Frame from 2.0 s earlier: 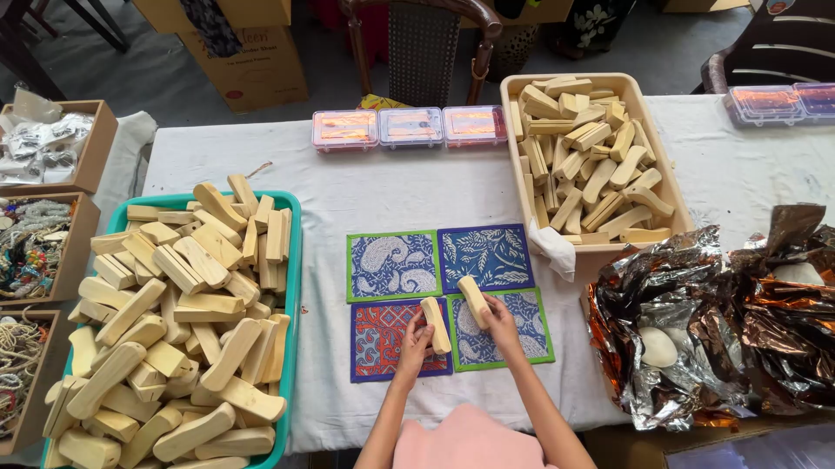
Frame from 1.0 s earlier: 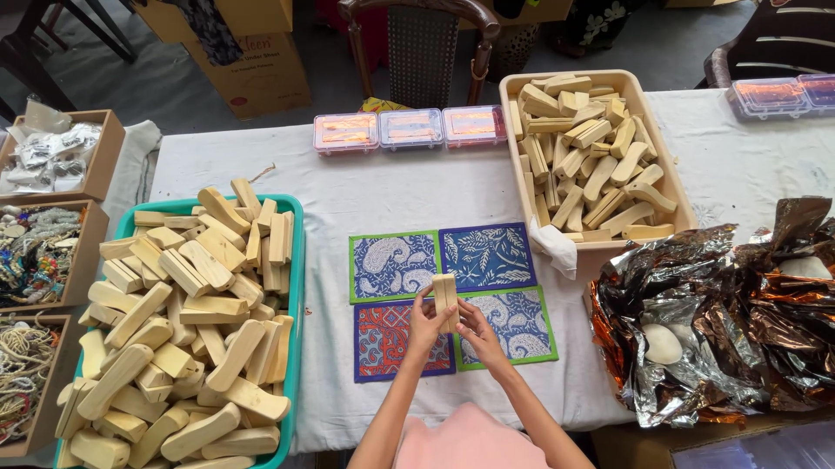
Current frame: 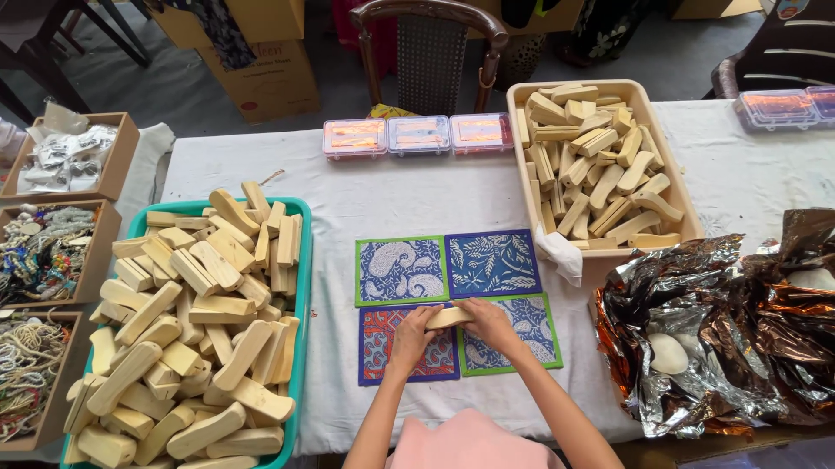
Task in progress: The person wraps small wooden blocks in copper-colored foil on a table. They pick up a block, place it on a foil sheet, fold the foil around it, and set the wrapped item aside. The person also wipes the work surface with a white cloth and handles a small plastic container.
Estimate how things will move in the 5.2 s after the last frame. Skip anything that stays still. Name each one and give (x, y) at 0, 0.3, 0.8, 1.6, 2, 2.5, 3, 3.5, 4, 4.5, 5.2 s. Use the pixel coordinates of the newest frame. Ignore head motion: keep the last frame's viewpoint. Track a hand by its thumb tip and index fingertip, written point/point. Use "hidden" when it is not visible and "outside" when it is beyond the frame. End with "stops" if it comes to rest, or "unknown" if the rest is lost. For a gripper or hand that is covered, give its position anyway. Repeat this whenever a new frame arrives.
left hand: (442, 332)/(441, 304) (445, 330)/(446, 302) (433, 331)/(427, 305) (436, 331)/(439, 305) (437, 330)/(437, 304) (437, 328)/(438, 303) (439, 330)/(440, 304) (440, 332)/(440, 303) (432, 340)/(419, 313) stops
right hand: (463, 325)/(457, 301) (468, 325)/(462, 300) (476, 330)/(463, 296) (479, 330)/(465, 301) (479, 330)/(467, 299) (480, 329)/(468, 301) (479, 329)/(465, 300) (475, 331)/(465, 299) (509, 353)/(518, 322) (671, 333)/(681, 303) (685, 335)/(685, 333)

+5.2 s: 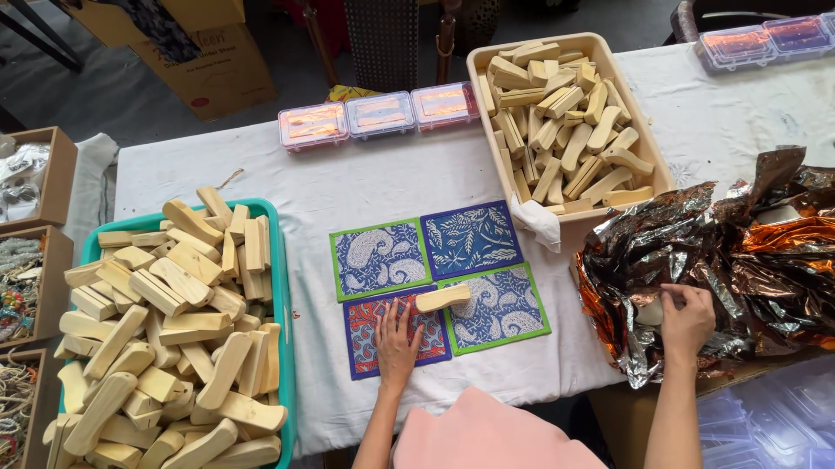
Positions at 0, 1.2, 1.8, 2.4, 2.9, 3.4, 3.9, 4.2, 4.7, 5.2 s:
pale wooden block: (442, 297) (442, 297) (442, 297) hidden hidden (446, 299) (477, 280) (493, 270) (439, 298) (442, 302)
pale wooden block: (442, 305) (442, 305) (442, 305) hidden hidden (448, 306) (475, 287) (490, 276) (436, 306) (442, 313)
copper and silver foil sheet: (678, 276) (708, 247) (466, 259) (456, 286) (451, 279) (396, 271) (415, 281) (424, 284) stops
left hand: (423, 327)/(407, 303) (421, 327)/(406, 303) (418, 325)/(425, 315) (446, 310)/(425, 290) (473, 333)/(487, 304) (409, 312)/(417, 280) (428, 334)/(445, 300) (462, 343)/(458, 312) (459, 351)/(457, 328) (422, 322)/(425, 295)
right hand: (664, 292)/(665, 290) (804, 246)/(799, 251) (528, 289)/(535, 278) (493, 314)/(494, 304) (493, 304)/(493, 304) (456, 311)/(460, 276) (469, 315)/(468, 290) (497, 290)/(508, 267) (448, 312)/(448, 288) (449, 318)/(440, 289)

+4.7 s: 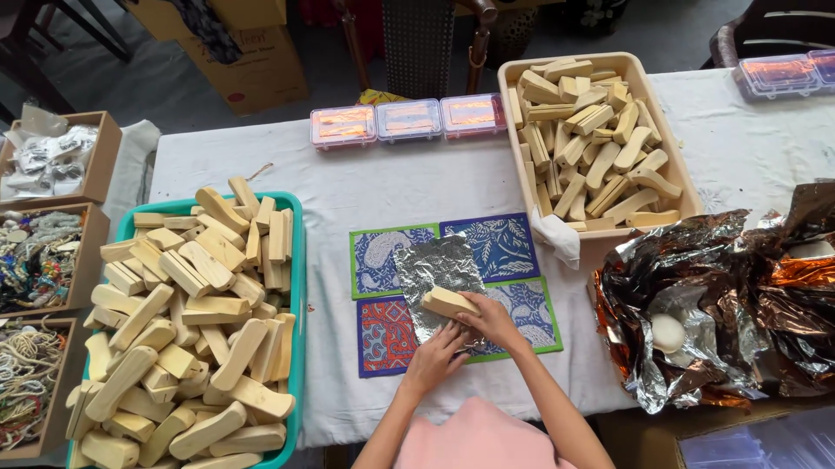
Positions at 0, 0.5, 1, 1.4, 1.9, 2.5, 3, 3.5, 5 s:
left hand: (467, 355)/(466, 332) (432, 324)/(436, 296) (444, 342)/(417, 308) (447, 331)/(432, 290) (441, 333)/(432, 288) (443, 326)/(441, 294) (442, 326)/(439, 295) (458, 349)/(452, 329) (442, 323)/(443, 304)
right hand: (458, 315)/(460, 291) (459, 321)/(451, 292) (472, 327)/(461, 299) stops

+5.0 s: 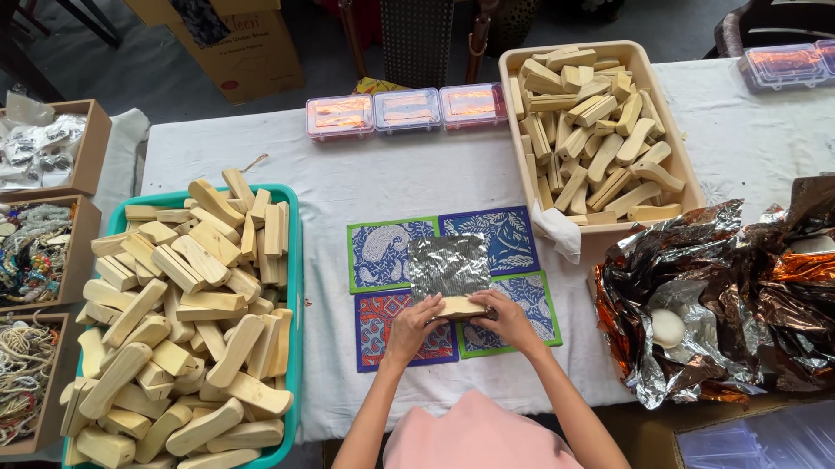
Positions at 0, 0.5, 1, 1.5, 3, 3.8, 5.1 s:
left hand: (443, 321)/(443, 302) (439, 301)/(433, 299) (438, 299)/(429, 302) (429, 295)/(422, 290) (442, 323)/(433, 300) (437, 303)/(438, 294) (446, 322)/(433, 293)
right hand: (473, 323)/(470, 299) (470, 298)/(472, 291) (468, 298)/(472, 298) (470, 299)/(472, 301) (475, 318)/(468, 296) (467, 305)/(461, 288) (470, 319)/(465, 289)

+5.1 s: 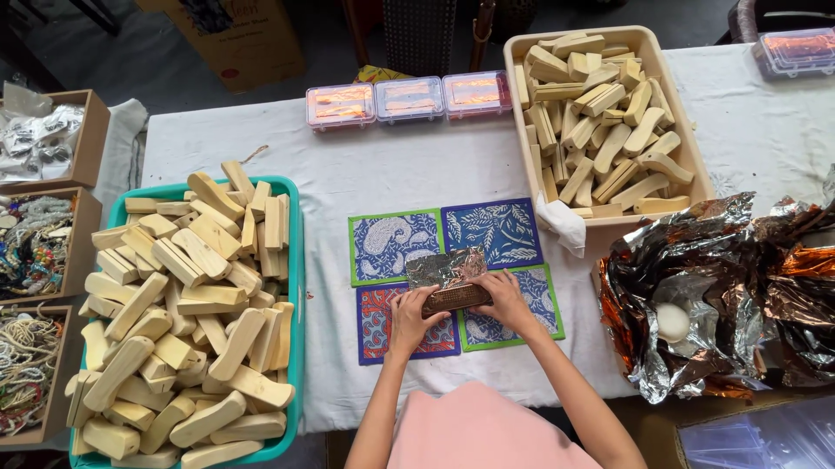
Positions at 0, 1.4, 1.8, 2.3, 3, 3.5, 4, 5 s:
copper and silver foil sheet: (449, 283) (451, 288) (453, 288) (453, 297) (463, 299) (460, 297) (456, 294) (464, 293)
left hand: (448, 314)/(435, 285) (440, 291)/(427, 284) (437, 294)/(430, 285) (436, 295)/(429, 283) (448, 316)/(446, 297) (443, 309)/(446, 296) (444, 290)/(442, 283) (443, 307)/(439, 286)
right hand: (473, 311)/(468, 281) (472, 314)/(471, 284) (467, 311)/(472, 277) (476, 293)/(476, 257) (486, 298)/(475, 288) (481, 306)/(473, 292) (475, 286)/(473, 279) (490, 266)/(502, 254)

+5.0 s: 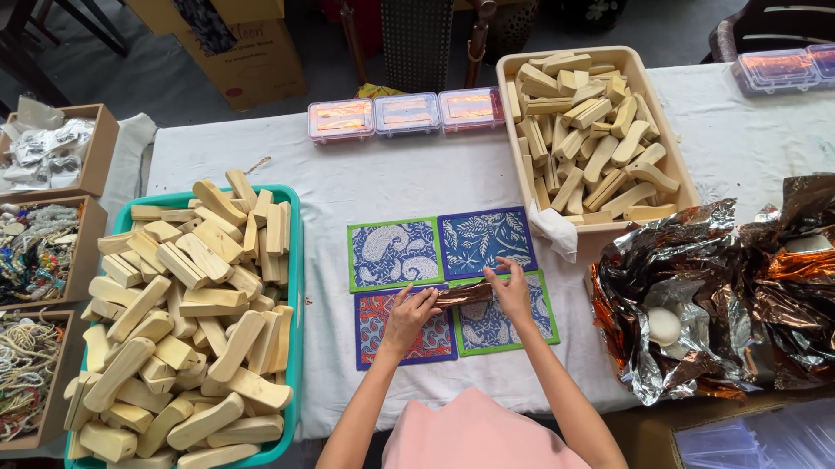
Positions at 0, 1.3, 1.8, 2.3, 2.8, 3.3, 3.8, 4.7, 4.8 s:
copper and silver foil sheet: (461, 296) (455, 295) (440, 274) (386, 239) (361, 232) stops
white cloth: (553, 232) (553, 232) (553, 232) (553, 232) (553, 232) (553, 232) (553, 232) (534, 230) (524, 243)
left hand: (440, 310)/(436, 289) (439, 309)/(434, 289) (422, 281)/(418, 277) (369, 249)/(367, 251) (344, 236)/(340, 241) (333, 242)/(331, 243) (472, 337)/(458, 315) (475, 345)/(467, 324) (475, 345)/(468, 324)
right hand: (485, 270)/(497, 258) (474, 296)/(482, 282) (491, 298)/(501, 275) (492, 296)/(500, 276) (493, 296)/(500, 276) (493, 296)/(500, 277) (495, 296)/(503, 276) (511, 271)/(530, 249) (503, 284)/(517, 260)

